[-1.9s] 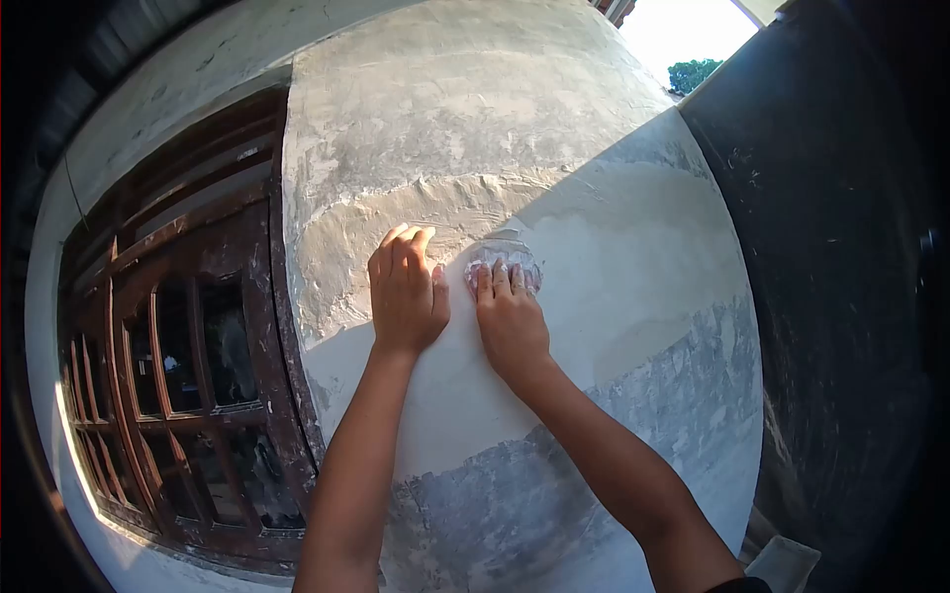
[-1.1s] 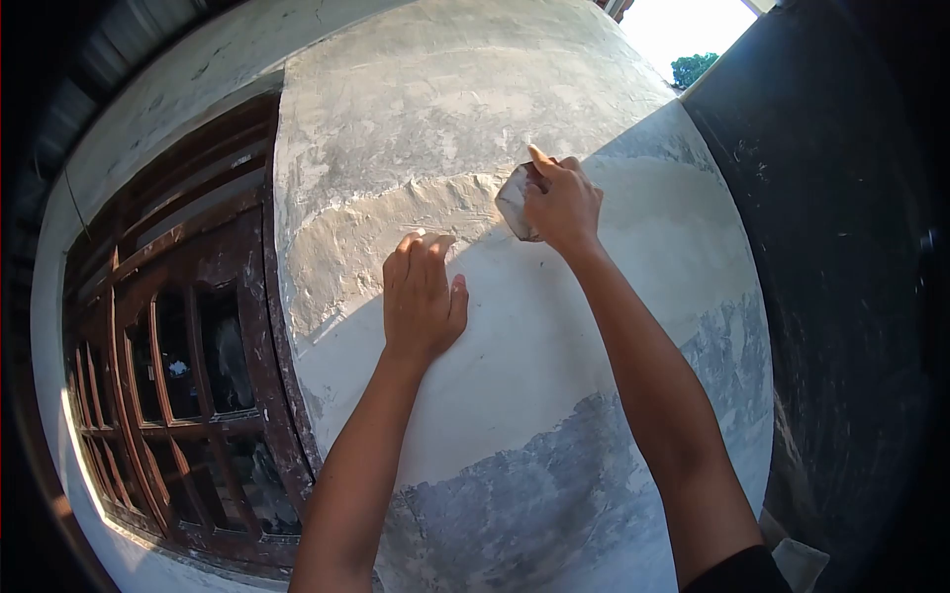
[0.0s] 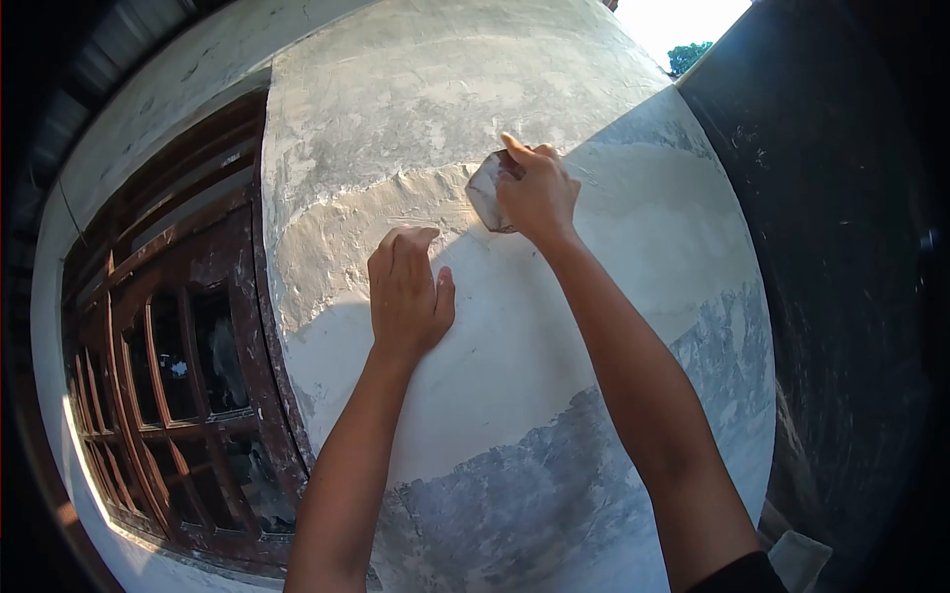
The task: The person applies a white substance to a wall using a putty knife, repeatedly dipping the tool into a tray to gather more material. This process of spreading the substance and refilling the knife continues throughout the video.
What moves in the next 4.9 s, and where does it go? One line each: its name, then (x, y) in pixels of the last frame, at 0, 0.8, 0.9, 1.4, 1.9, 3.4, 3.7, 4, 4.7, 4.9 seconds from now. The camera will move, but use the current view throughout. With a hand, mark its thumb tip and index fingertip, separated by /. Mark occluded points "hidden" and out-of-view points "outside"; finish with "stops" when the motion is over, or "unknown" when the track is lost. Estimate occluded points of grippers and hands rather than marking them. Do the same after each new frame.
red plastic putty scraper: (493, 191) (550, 194) (511, 211) (535, 210) (546, 198) (799, 373) (814, 432) (819, 489) (775, 591) outside
left hand: (441, 274)/(433, 233) (441, 275)/(430, 236) (444, 275)/(433, 235) (441, 275)/(435, 237) (440, 274)/(429, 235) (760, 381)/(765, 367) (782, 427)/(790, 415) (793, 481)/(800, 468) outside outside
right hand: (524, 182)/(518, 146) (551, 193)/(543, 154) (533, 201)/(522, 161) (556, 204)/(554, 163) (559, 188)/(564, 159) (817, 365)/(810, 338) (829, 426)/(823, 404) (832, 483)/(830, 465) (784, 588)/(791, 573) (782, 592)/(787, 579)

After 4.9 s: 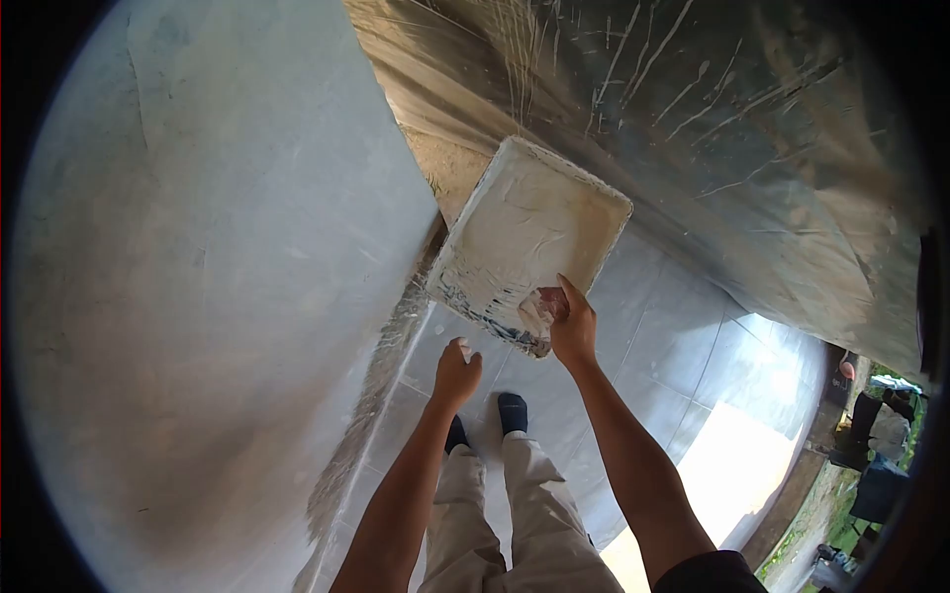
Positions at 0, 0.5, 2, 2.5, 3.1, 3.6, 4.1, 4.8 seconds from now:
red plastic putty scraper: (542, 310) (560, 277) (549, 270) (544, 273) (532, 281) (527, 289) (515, 310) (524, 324)
left hand: (476, 355)/(463, 336) (484, 323)/(481, 325) (483, 324)/(478, 330) (487, 325)/(477, 330) (488, 323)/(481, 328) (487, 323)/(479, 329) stops
right hand: (558, 307)/(558, 276) (573, 280)/(567, 253) (563, 268)/(554, 250) (558, 273)/(546, 258) (545, 278)/(530, 257) (540, 287)/(526, 267) (529, 307)/(515, 290) (535, 310)/(521, 288)

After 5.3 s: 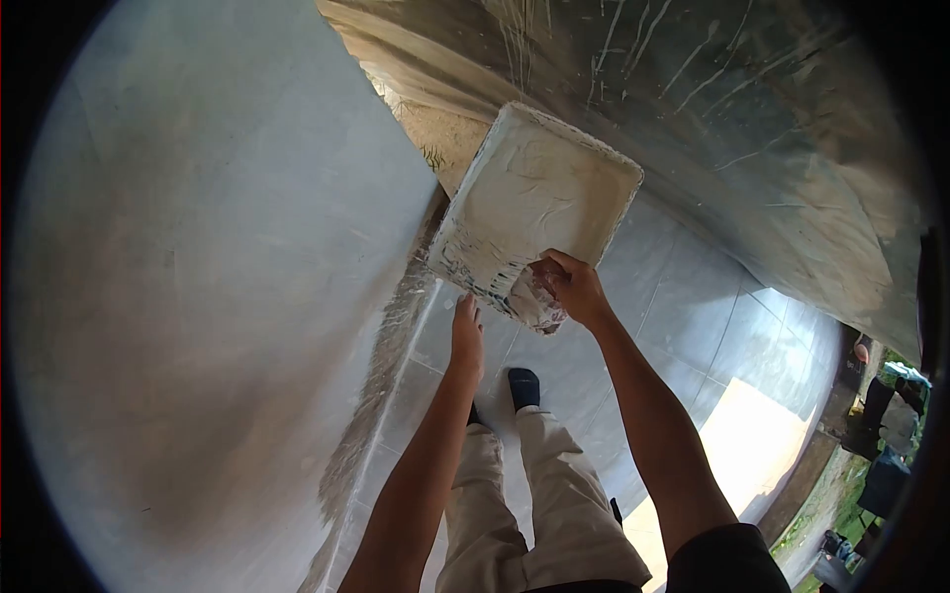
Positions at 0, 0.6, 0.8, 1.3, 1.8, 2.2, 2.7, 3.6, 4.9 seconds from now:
red plastic putty scraper: (537, 295) outside hidden hidden hidden hidden hidden hidden hidden
left hand: (466, 293)/(462, 293) outside unknown
right hand: (554, 279)/(545, 256) (726, 8)/outside unknown

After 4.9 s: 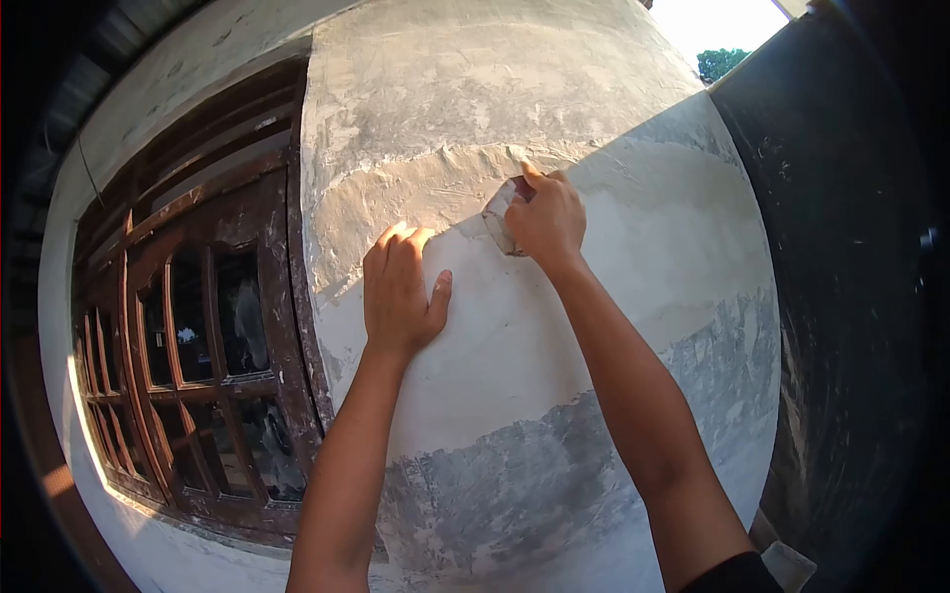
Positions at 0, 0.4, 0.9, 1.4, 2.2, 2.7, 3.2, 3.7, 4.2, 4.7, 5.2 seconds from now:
red plastic putty scraper: (506, 215) (527, 190) (485, 197) (540, 160) (507, 202) (493, 231) (499, 239) (509, 205) (517, 210) (516, 220) (521, 247)
right hand: (524, 198)/(525, 162) (537, 176)/(541, 147) (499, 181)/(490, 147) (557, 155)/(576, 119) (495, 238)/(488, 203) (480, 262)/(477, 227) (479, 273)/(474, 241) (496, 240)/(488, 204) (506, 242)/(497, 209) (502, 244)/(495, 216) (506, 279)/(496, 251)

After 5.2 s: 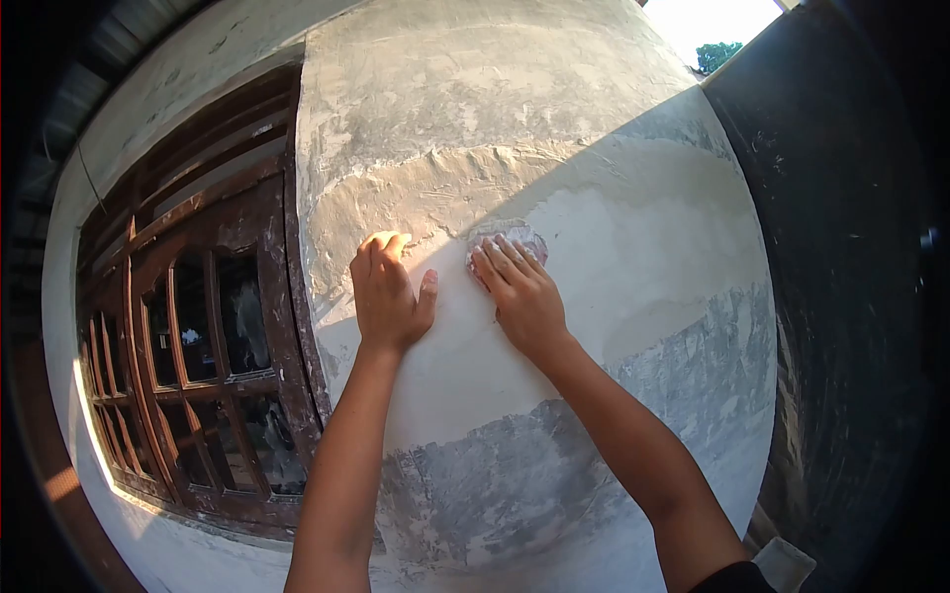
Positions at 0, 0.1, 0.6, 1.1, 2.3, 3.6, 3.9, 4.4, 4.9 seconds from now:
red plastic putty scraper: (506, 246) (505, 272) (619, 286) (760, 372) (785, 575) outside (768, 588) (765, 587) outside
left hand: (431, 272)/(405, 235) (431, 271)/(404, 234) (528, 316)/(521, 282) (728, 388)/(729, 362) (743, 584)/(748, 568) outside outside outside outside
right hand: (493, 278)/(482, 251) (494, 308)/(481, 280) (630, 293)/(634, 261) (767, 375)/(771, 355) (792, 575)/(795, 568) outside (776, 587)/(774, 577) (771, 588)/(768, 579) outside/(763, 586)

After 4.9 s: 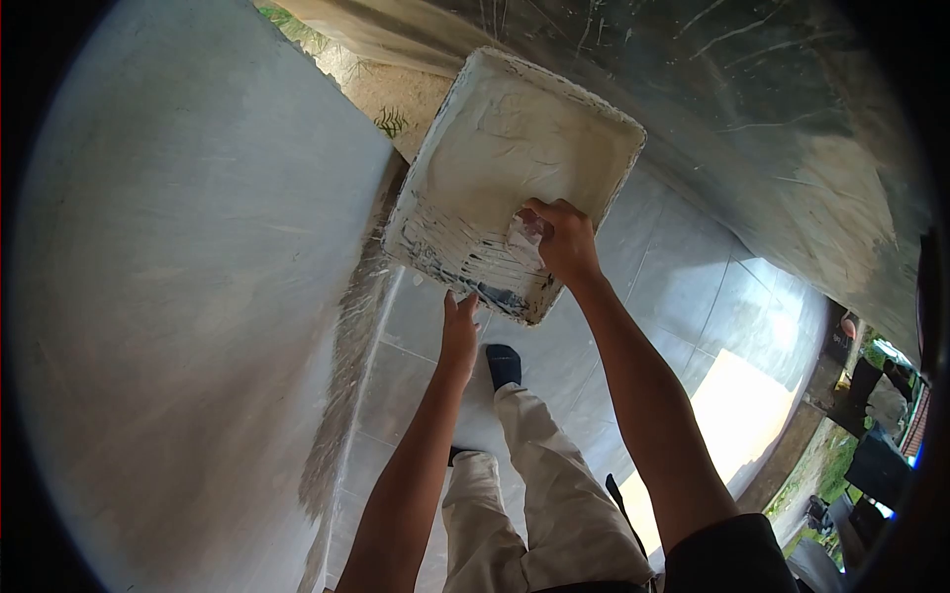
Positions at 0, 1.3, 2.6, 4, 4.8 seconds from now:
red plastic putty scraper: (528, 231) (506, 237) (493, 277) hidden hidden
right hand: (549, 225)/(527, 203) (526, 229)/(500, 211) (512, 255)/(484, 239) unknown

